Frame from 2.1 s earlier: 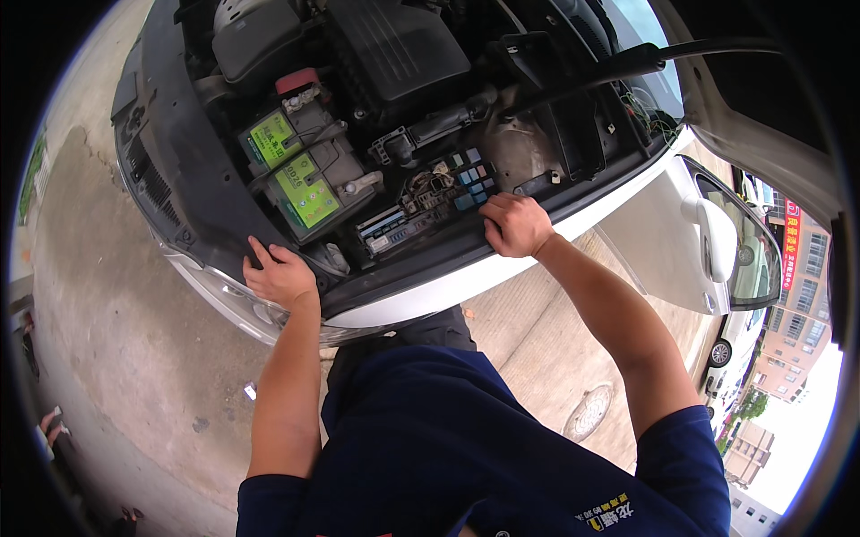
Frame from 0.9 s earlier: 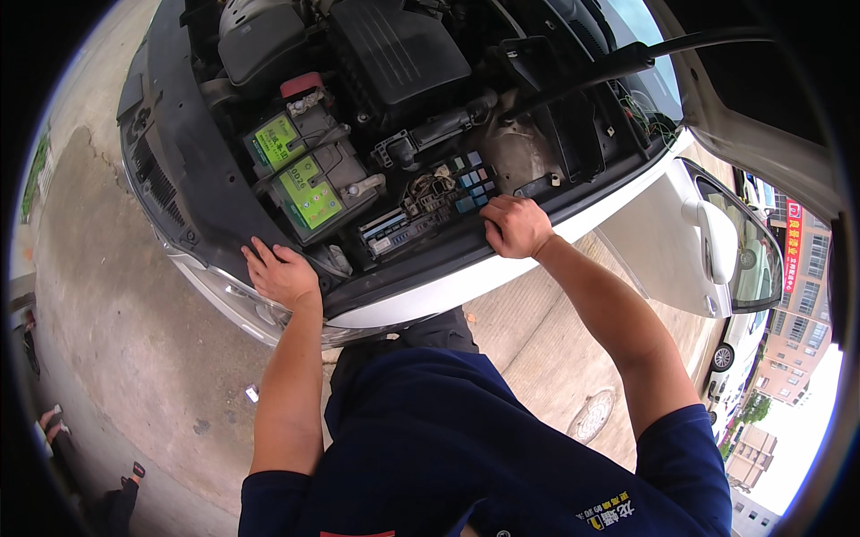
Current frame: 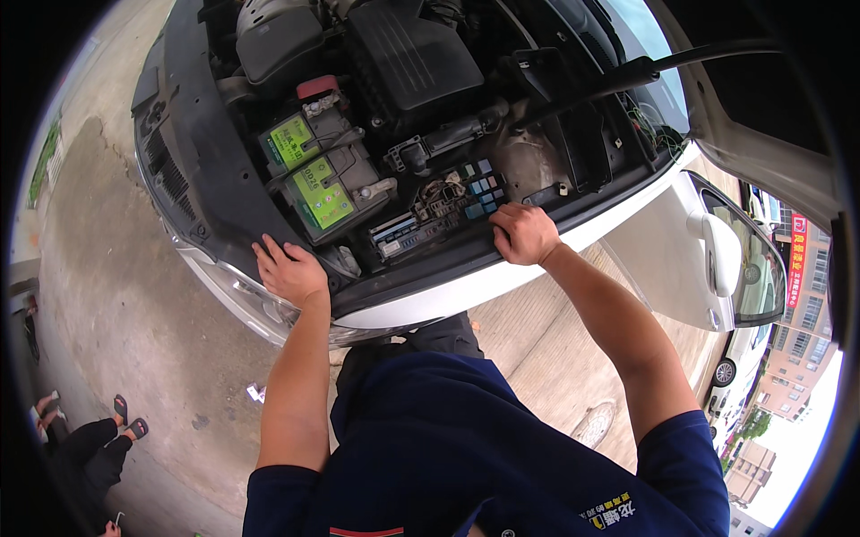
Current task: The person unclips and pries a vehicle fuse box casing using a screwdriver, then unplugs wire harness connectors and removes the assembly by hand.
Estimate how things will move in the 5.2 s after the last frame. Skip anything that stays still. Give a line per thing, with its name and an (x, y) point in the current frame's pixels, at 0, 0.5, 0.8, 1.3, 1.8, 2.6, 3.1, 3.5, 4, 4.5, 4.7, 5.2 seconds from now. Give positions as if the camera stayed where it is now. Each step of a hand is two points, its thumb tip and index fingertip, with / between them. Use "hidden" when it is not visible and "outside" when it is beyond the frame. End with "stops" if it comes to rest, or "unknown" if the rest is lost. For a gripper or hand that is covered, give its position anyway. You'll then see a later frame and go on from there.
L-shaped metal socket wrench: (118, 520) (118, 520) (118, 520) (118, 520) (257, 312) (446, 228) (445, 232) (445, 234) (454, 218) (462, 202) (495, 199) (509, 262)
left hand: (286, 245)/(264, 235) (277, 243)/(254, 235) (300, 240)/(276, 232) (106, 458)/(107, 428) (280, 363)/(304, 373) (434, 234)/(438, 223) (430, 249)/(431, 246) (434, 248)/(436, 237) (429, 247)/(430, 241) (431, 243)/(432, 232) (432, 250)/(434, 246) (427, 248)/(430, 244)
right hand: (501, 232)/(496, 224) (489, 221)/(486, 214) (507, 225)/(506, 220) (502, 217)/(502, 212) (469, 246)/(475, 197) (462, 237)/(467, 233) (445, 266)/(442, 258) (457, 235)/(469, 232) (432, 255)/(435, 256) (489, 215)/(481, 211) (520, 217)/(513, 207) (526, 281)/(522, 271)

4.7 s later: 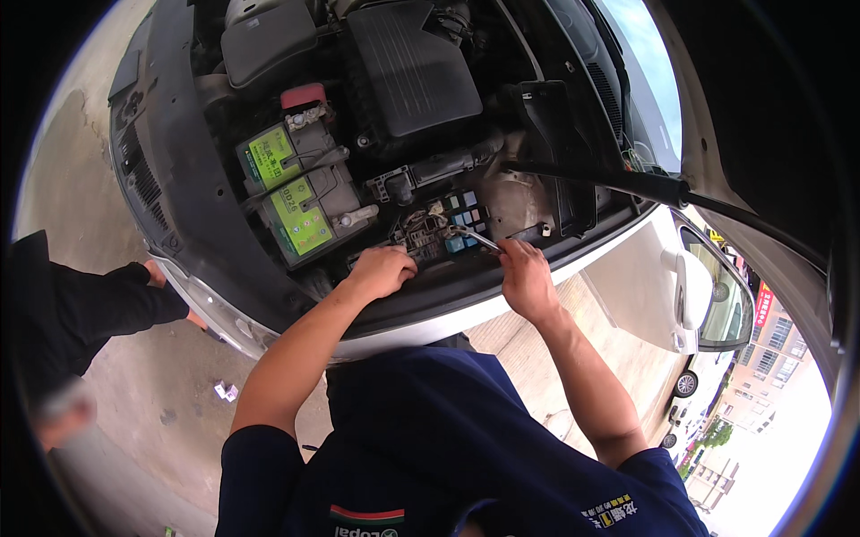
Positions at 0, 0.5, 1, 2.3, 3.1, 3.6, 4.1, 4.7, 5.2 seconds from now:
L-shaped metal socket wrench: (481, 240) (492, 307) (475, 317) (465, 282) (571, 195) hidden hidden hidden hidden
right hand: (503, 258)/(497, 248) (502, 322)/(499, 312) (490, 338)/(487, 327) (486, 307)/(483, 295) (568, 193)/(577, 185) (520, 234)/(520, 217) (434, 258)/(432, 255) (437, 263)/(431, 249) (440, 260)/(432, 243)

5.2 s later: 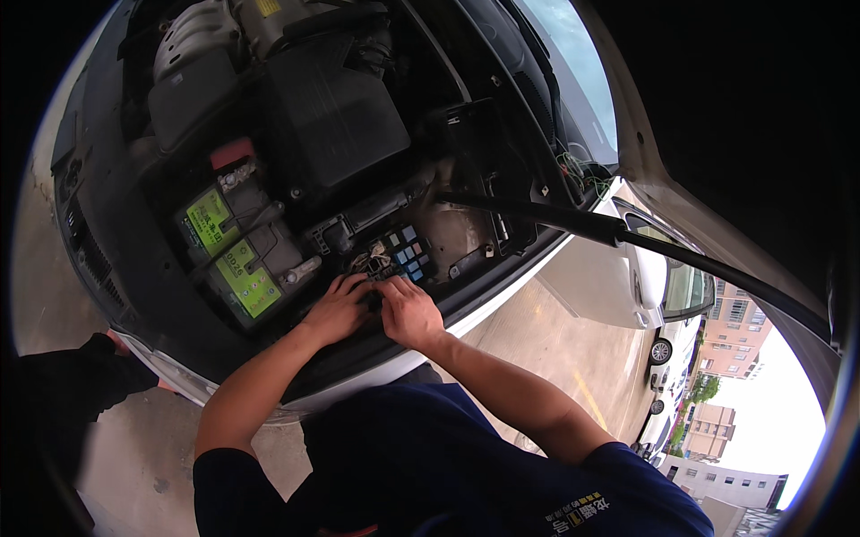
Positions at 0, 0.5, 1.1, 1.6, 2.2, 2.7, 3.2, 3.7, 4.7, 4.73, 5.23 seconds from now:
left hand: (364, 318)/(361, 313) (366, 319)/(363, 315) (364, 321)/(362, 317) (355, 321)/(367, 315) (359, 324)/(368, 316) (359, 324)/(364, 314) (359, 326)/(362, 319) (361, 324)/(360, 320) (329, 339)/(328, 316) (327, 340)/(327, 317) (328, 339)/(320, 326)
right hand: (387, 301)/(376, 286) (392, 297)/(385, 278) (389, 298)/(382, 282) (382, 324)/(379, 322) (380, 334)/(390, 335) (349, 376)/(349, 348) (350, 376)/(352, 350) (349, 375)/(350, 349) (361, 320)/(372, 309) stops

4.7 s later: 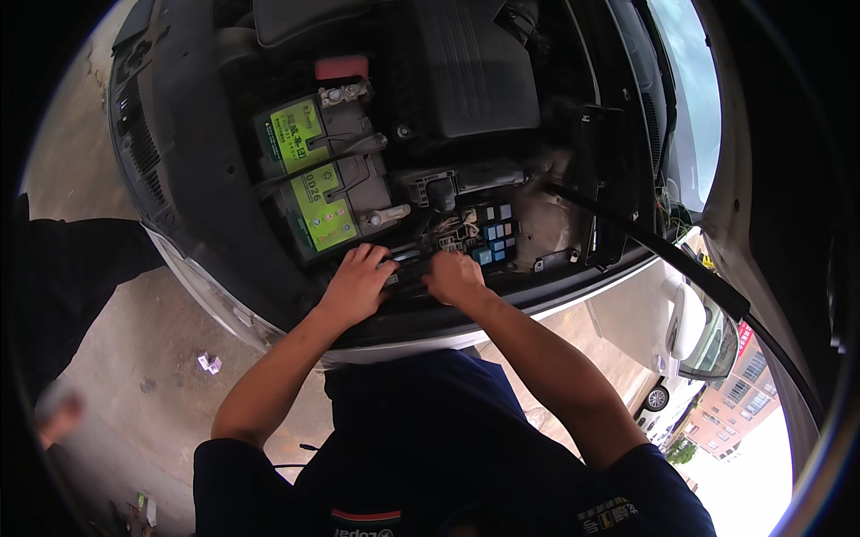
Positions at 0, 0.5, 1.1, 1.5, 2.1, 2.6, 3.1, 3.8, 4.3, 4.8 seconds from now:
left hand: (385, 293)/(393, 270) (385, 292)/(381, 276) (385, 288)/(383, 274) (383, 294)/(382, 260) (382, 293)/(379, 258) (365, 278)/(362, 256) (392, 316)/(389, 308) stops

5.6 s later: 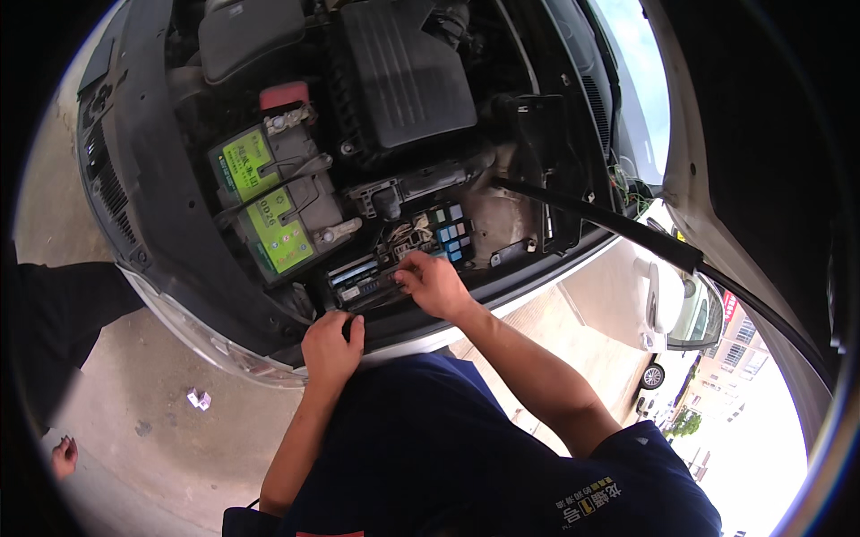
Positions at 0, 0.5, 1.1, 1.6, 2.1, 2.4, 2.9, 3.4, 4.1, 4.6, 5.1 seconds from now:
screwdriver with red and black handle: hidden hidden hidden hidden (624, 182) (626, 247) (466, 314) (457, 300) (474, 289) (474, 289) (458, 279)
left hand: (358, 317)/(348, 319) (351, 298)/(349, 278) (338, 295)/(333, 281) (327, 293)/(321, 279) (345, 286)/(338, 273) (348, 294)/(343, 281) (342, 304)/(341, 286) (347, 303)/(348, 288) (345, 307)/(348, 289) (345, 305)/(348, 288) (347, 302)/(353, 293)
right hand: (399, 276)/(403, 274) (602, 166)/(603, 168) (602, 139)/(598, 129) (598, 167)/(607, 167) (614, 189)/(631, 169) (634, 275)/(631, 257) (486, 335)/(486, 319) (469, 316)/(471, 303) (495, 293)/(485, 298) (494, 300)/(484, 298) (490, 290)/(467, 270)

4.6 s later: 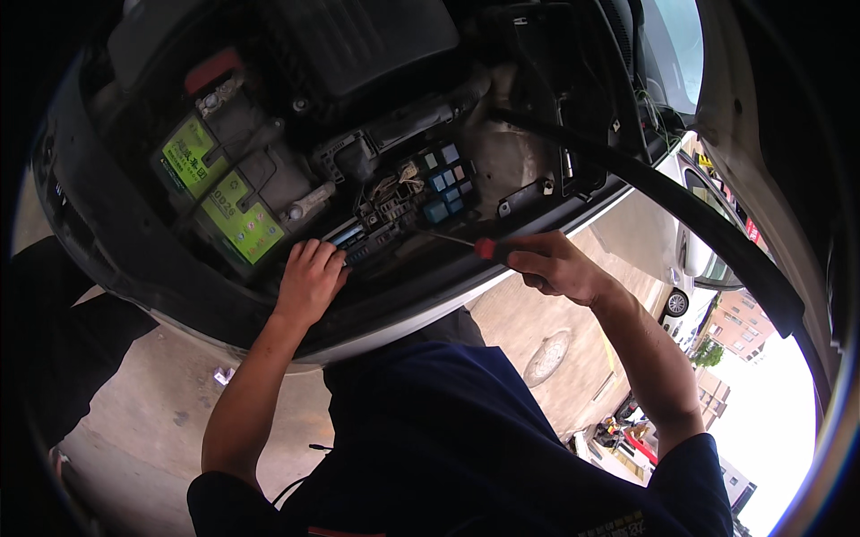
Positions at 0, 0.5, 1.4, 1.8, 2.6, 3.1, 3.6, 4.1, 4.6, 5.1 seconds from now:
screwdriver with red and black handle: (485, 248) (462, 244) (489, 258) (488, 256) (489, 252) (486, 260) (506, 260) (400, 327) (374, 352) (367, 337)
left hand: (341, 273)/(341, 255) (342, 271)/(347, 261) (380, 269)/(368, 255) (368, 263)/(367, 257) (384, 255)/(388, 244) (382, 265)/(381, 254) (314, 297)/(308, 266) (310, 280)/(311, 262) (311, 280)/(311, 266) (309, 288)/(316, 268)
right hand: (509, 263)/(499, 257) (503, 258)/(473, 231) (524, 282)/(495, 252) (522, 279)/(499, 250) (520, 271)/(496, 243) (527, 280)/(499, 251) (550, 298)/(523, 250) (426, 359)/(426, 321) (383, 400)/(398, 354) (380, 375)/(382, 355)

